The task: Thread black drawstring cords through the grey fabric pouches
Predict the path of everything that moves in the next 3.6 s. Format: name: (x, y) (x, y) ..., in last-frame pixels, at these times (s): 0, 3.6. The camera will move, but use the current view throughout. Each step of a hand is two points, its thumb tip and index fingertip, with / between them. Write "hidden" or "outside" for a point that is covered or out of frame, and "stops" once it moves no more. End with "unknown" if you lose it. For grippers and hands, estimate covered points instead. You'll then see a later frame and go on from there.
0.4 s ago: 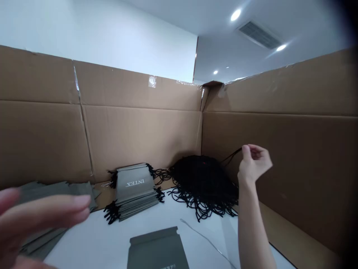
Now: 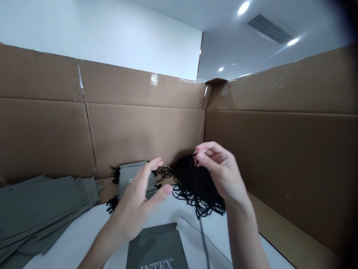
black drawstring cord: (199, 209) (112, 225)
left hand: (165, 181)/(160, 160) (28, 193)/(36, 193)
right hand: (197, 153)/(197, 150) (189, 162)/(191, 165)

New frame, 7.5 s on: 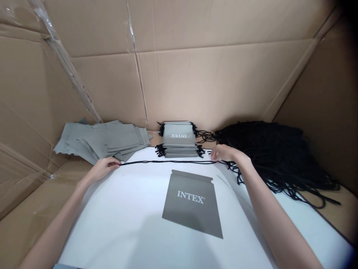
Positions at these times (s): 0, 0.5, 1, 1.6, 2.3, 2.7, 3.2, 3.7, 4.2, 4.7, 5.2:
black drawstring cord: (167, 162) (164, 161) (129, 160) stops
black drawstring cord: (165, 161) (159, 160) (139, 161) (140, 162) (153, 162) (169, 187) (173, 182) (173, 182) (174, 182) (177, 172) (178, 168)
thin metal threading tool: (234, 193) (234, 193) (234, 193) (245, 198) (217, 180) (205, 196) (204, 179) (210, 180) (216, 181) (216, 179) (220, 177)
left hand: (122, 165)/(122, 166) (121, 163)/(120, 164) (101, 146)/(97, 149) (110, 151)/(103, 149) (158, 135)/(154, 119) (181, 149)/(185, 132) (185, 153)/(191, 131) (184, 156)/(195, 127) (183, 150)/(184, 126) (165, 131)/(166, 125) (188, 159)/(190, 150)
right hand: (209, 158)/(213, 160) (235, 149)/(235, 152) (234, 184)/(237, 182) (228, 181)/(231, 180) (212, 145)/(212, 152) (191, 161)/(194, 167) (189, 158)/(191, 164) (190, 161)/(192, 166) (188, 165)/(191, 171) (190, 165)/(193, 168) (193, 159)/(195, 161)

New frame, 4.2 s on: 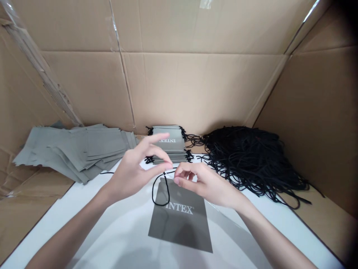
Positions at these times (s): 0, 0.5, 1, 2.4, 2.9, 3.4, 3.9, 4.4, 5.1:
black drawstring cord: (159, 202) (163, 187) (165, 183) (167, 182) (173, 171) (218, 155) (327, 163) (230, 206) (232, 204)
grey INTEX fabric pouch: (180, 213) (180, 213) (180, 213) (180, 213) (180, 213) (180, 213) (180, 213) (179, 214) (173, 184)
thin metal threading tool: (204, 202) (204, 199) (209, 199) (192, 180) (195, 178) (243, 152) (326, 164) (242, 189) (266, 181)
left hand: (169, 164)/(170, 136) (151, 140)/(152, 133) (175, 171)/(178, 160) (177, 165)/(172, 154) (180, 170)/(176, 154) (185, 186)/(184, 173) (194, 188)/(195, 182) (193, 187)/(190, 187) (179, 154)/(181, 159)
right hand: (176, 179)/(178, 185) (177, 178)/(181, 181) (181, 172)/(182, 174) (176, 165)/(175, 163) (185, 152)/(180, 156) (265, 115)/(261, 119) outside (211, 169)/(209, 177) (204, 161)/(204, 167)

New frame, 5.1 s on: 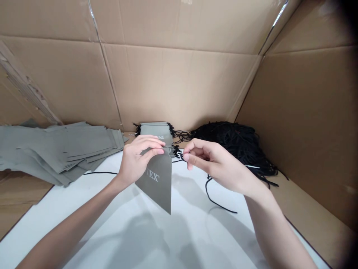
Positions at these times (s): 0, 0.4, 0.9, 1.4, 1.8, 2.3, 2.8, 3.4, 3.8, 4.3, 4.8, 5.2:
black drawstring cord: (208, 191) (199, 190) (201, 186) (201, 188) (194, 185) (178, 184) (177, 171) (169, 170) (164, 172) (172, 171) (161, 172) (168, 171)
grey INTEX fabric pouch: (155, 178) (156, 179) (160, 184) (161, 186) (158, 186) (154, 162) (156, 158) (151, 154) (148, 163) (152, 167) (143, 164) (152, 164)
thin metal threading tool: (221, 162) (223, 167) (228, 166) (234, 168) (216, 161) (210, 153) (207, 157) (199, 159) (193, 160) (181, 158) (171, 150) (171, 158)
left hand: (162, 148)/(164, 153) (163, 151)/(166, 156) (167, 152)/(168, 159) (167, 156)/(170, 159) (169, 159)/(170, 160) (164, 155)/(165, 157) (160, 148)/(160, 149) (157, 145)/(155, 149) (159, 153)/(156, 155) (166, 158)/(163, 159) (157, 147)/(154, 150) (163, 153)/(164, 158)
right hand: (184, 154)/(185, 159) (182, 160)/(184, 169) (183, 162)/(184, 170) (183, 162)/(185, 169) (182, 161)/(180, 165) (190, 154)/(188, 161) (187, 154)/(185, 161) (185, 157)/(174, 157) (181, 158)/(176, 165) (176, 158)/(175, 172) (180, 154)/(181, 161) (172, 161)/(172, 161)

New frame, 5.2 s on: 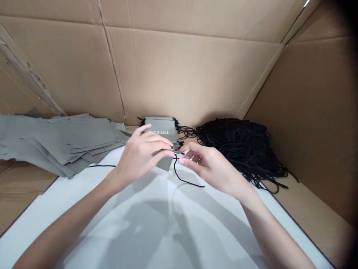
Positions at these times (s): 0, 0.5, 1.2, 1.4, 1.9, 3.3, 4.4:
black drawstring cord: (176, 169) (176, 170) (186, 154) (187, 159) (188, 145) (185, 153) (182, 160)
grey INTEX fabric pouch: (163, 162) (168, 161) (149, 162) (154, 159) (153, 157) (153, 154) (152, 151)
thin metal threading tool: (179, 155) (179, 155) (190, 148) (193, 146) (191, 141) (192, 143) (200, 148)
left hand: (172, 150)/(172, 155) (175, 155)/(174, 159) (144, 123)/(141, 121) (146, 127)/(144, 125) (140, 119)/(137, 109) (142, 119)/(140, 115) (143, 121)/(144, 128)
right hand: (181, 158)/(180, 159) (181, 156)/(183, 168) (192, 151)/(193, 158) (193, 147)/(195, 156) (196, 141)/(191, 143) (195, 143)/(195, 147) (198, 144)/(190, 145)

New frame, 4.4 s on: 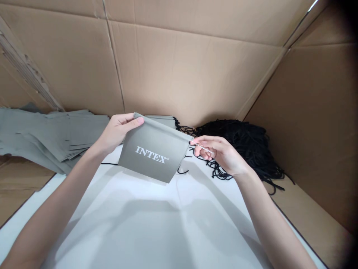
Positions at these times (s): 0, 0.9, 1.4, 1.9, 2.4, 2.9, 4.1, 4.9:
black drawstring cord: (183, 160) (182, 172) (179, 160) (178, 161) (177, 164) (177, 163) (180, 159) (184, 146)
grey INTEX fabric pouch: (153, 150) (154, 158) (149, 148) (145, 145) (145, 147) (145, 146) (147, 146) (168, 148)
thin metal threading tool: (201, 148) (203, 156) (201, 143) (200, 146) (199, 148) (200, 146) (193, 143) (194, 144)
left hand: (146, 119)/(145, 127) (140, 116)/(136, 122) (133, 108)/(125, 116) (125, 109)/(116, 114) (122, 111)/(109, 116) (122, 111)/(113, 115) (125, 113)/(106, 124) (171, 149)/(177, 136)
right hand: (200, 144)/(191, 145) (214, 163)/(191, 151) (216, 149)/(214, 157) (211, 152)/(217, 160) (212, 155)/(221, 162) (213, 153)/(223, 162) (196, 147)/(197, 151) (203, 147)/(200, 153)

